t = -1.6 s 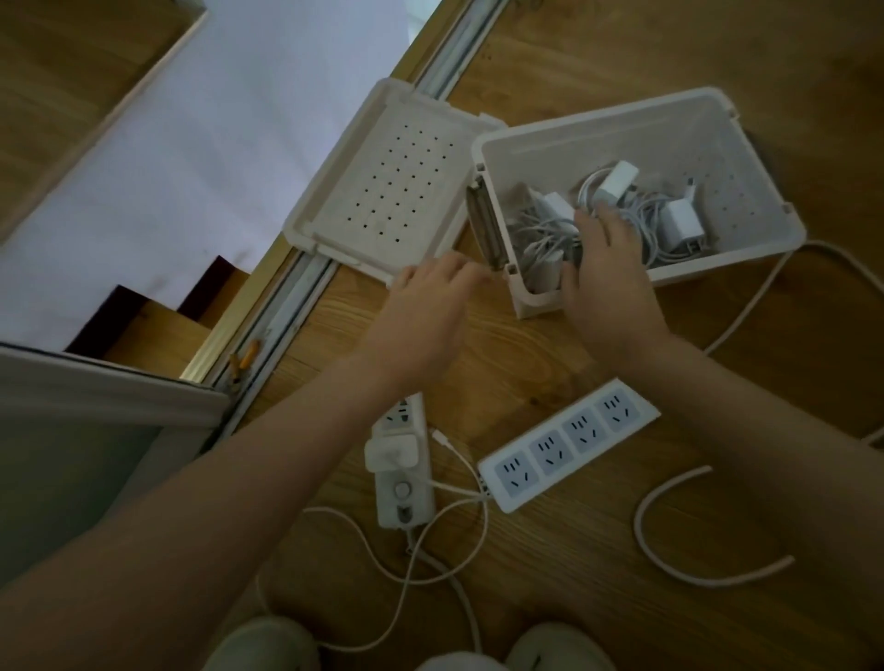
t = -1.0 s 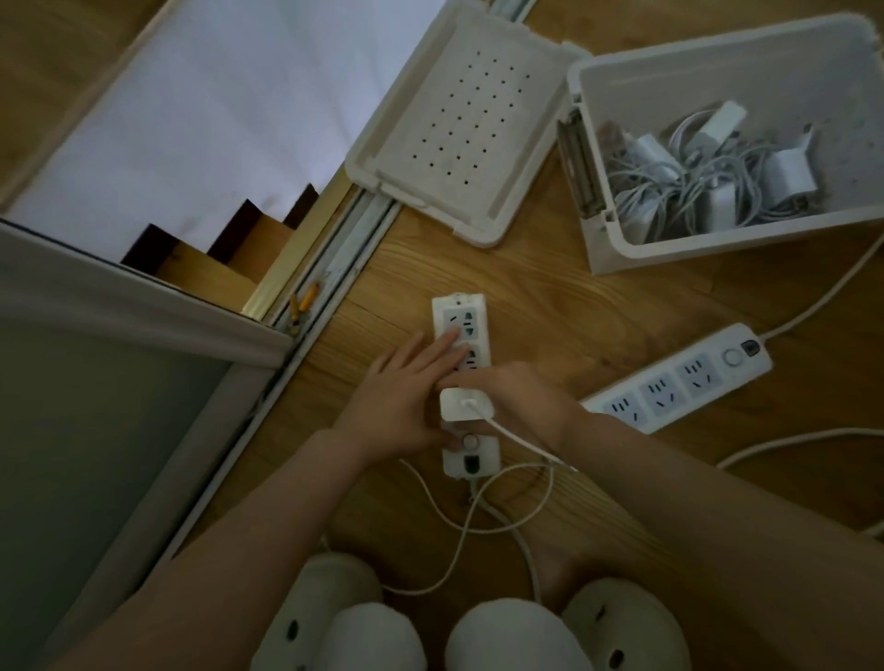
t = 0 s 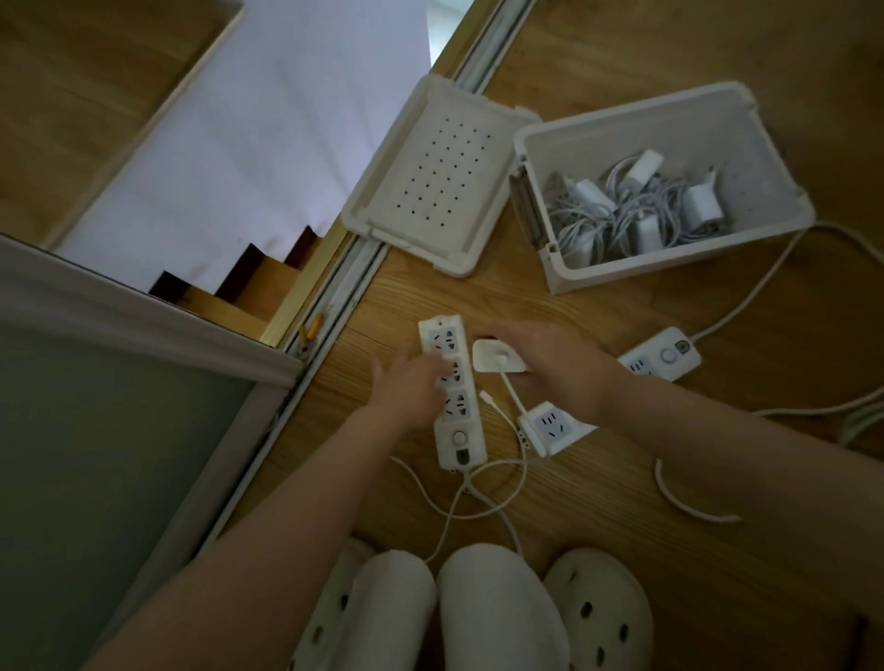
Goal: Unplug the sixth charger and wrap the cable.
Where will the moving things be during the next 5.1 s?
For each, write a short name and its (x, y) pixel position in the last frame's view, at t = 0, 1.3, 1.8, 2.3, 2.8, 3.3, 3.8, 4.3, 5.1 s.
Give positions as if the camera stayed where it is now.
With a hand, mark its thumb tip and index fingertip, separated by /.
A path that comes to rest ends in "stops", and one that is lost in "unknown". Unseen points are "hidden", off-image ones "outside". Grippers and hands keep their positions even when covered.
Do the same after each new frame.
right hand: (494, 380)/(462, 328) (678, 402)/(744, 533) unknown

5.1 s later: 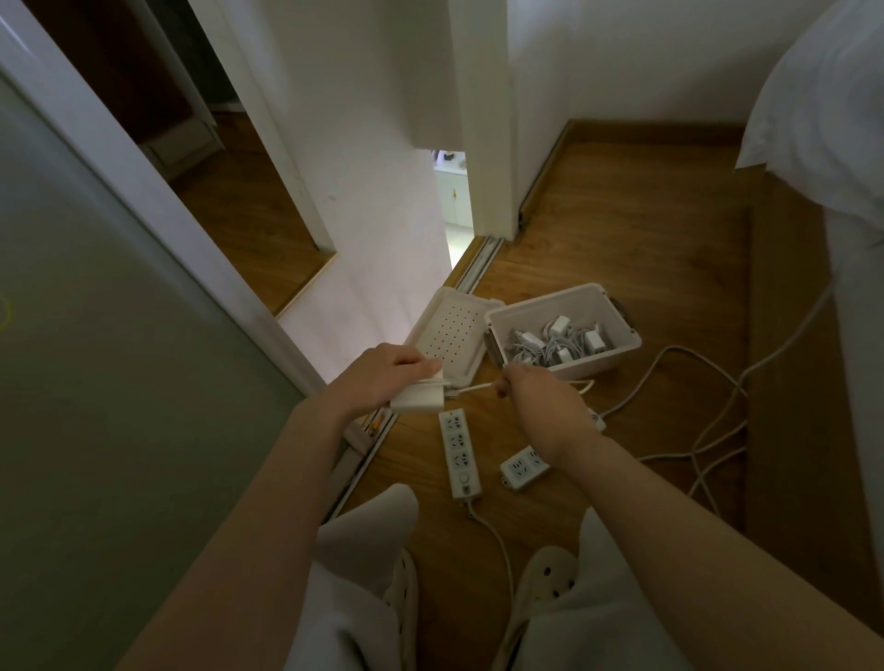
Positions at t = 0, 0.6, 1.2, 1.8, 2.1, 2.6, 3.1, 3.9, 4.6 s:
white charger with cable: (418, 393) (419, 350) (427, 331) (450, 360) (447, 356) (460, 362) (428, 335) (462, 358) (450, 366)
left hand: (439, 362)/(438, 372) (418, 330)/(402, 333) (422, 318)/(443, 321) (433, 311)/(476, 355) (441, 313)/(473, 353) (453, 322)/(483, 360) (415, 311)/(461, 337) (448, 332)/(489, 358) (434, 333)/(469, 365)
right hand: (506, 383)/(496, 384) (456, 383)/(448, 385) (474, 396)/(456, 402) (480, 388)/(475, 379) (494, 382)/(485, 380) (527, 350)/(523, 331) (516, 351)/(503, 346) (479, 357)/(481, 337) (486, 337)/(487, 346)

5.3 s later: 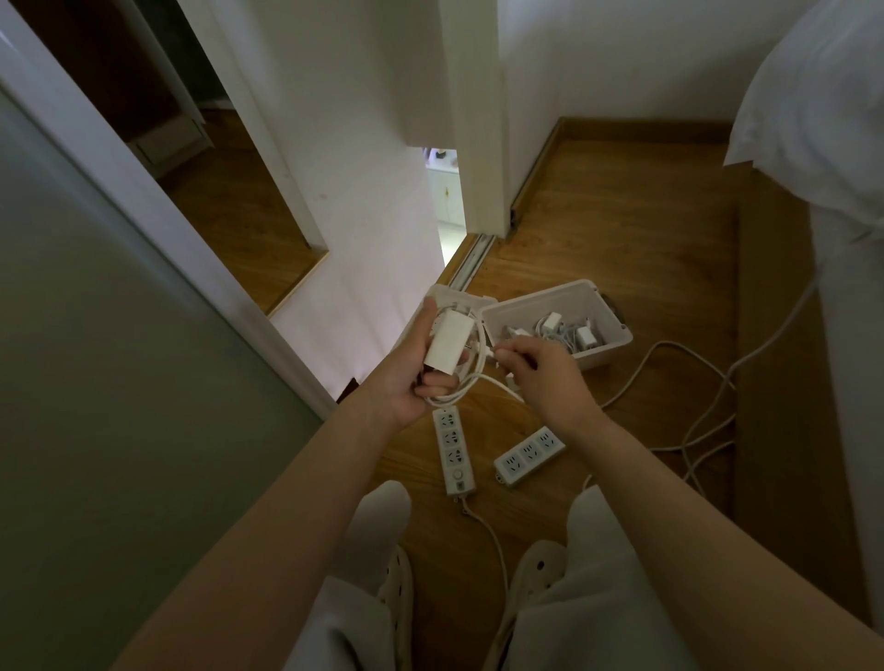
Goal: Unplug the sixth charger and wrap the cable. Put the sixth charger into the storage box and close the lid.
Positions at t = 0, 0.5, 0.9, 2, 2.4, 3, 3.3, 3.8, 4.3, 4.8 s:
white charger with cable: (449, 342) (456, 355) (467, 369) (461, 370) (453, 370) (502, 372) (525, 352) (516, 332) (503, 325) (509, 327)
white perforated box lid: (460, 302) (460, 302) (460, 302) (460, 302) (460, 302) (460, 302) (460, 302) (460, 302) (453, 315) (455, 326)
left hand: (434, 304)/(479, 338) (445, 325)/(482, 352) (456, 338)/(488, 369) (445, 337)/(474, 366) (442, 335)/(462, 363) (494, 337)/(512, 361) (509, 363)/(520, 367) (466, 369)/(472, 357) (441, 394)/(450, 376) (450, 398)/(462, 383)
right hand: (499, 346)/(484, 356) (481, 371)/(473, 376) (485, 342)/(482, 352) (471, 357)/(473, 348) (531, 311)/(512, 314) (504, 337)/(499, 357) (508, 359)/(520, 363) (519, 351)/(533, 348) (509, 334)/(528, 316) (505, 360)/(524, 338)

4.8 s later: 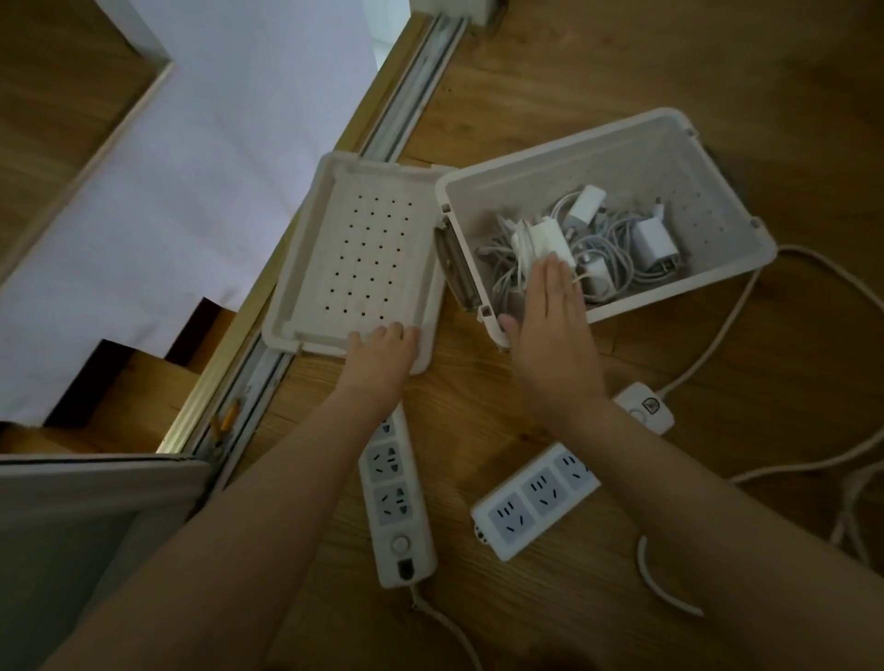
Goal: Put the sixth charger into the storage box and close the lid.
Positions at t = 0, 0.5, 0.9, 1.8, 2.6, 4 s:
white perforated box lid: (360, 259) (341, 232) (465, 122) (604, 244) (586, 246) (580, 246)
white plastic storage box: (602, 224) (600, 228) (595, 255) (585, 278) stops
left hand: (385, 367)/(407, 335) (395, 267)/(400, 237) (463, 176)/(473, 107) (457, 357)/(463, 313) (453, 274)/(422, 260) (457, 286)/(429, 235)
right hand: (502, 306)/(543, 253) (549, 348)/(525, 328) (502, 332)/(498, 283) (526, 340)/(530, 313) (520, 298)/(533, 237) (670, 283)/(707, 255)

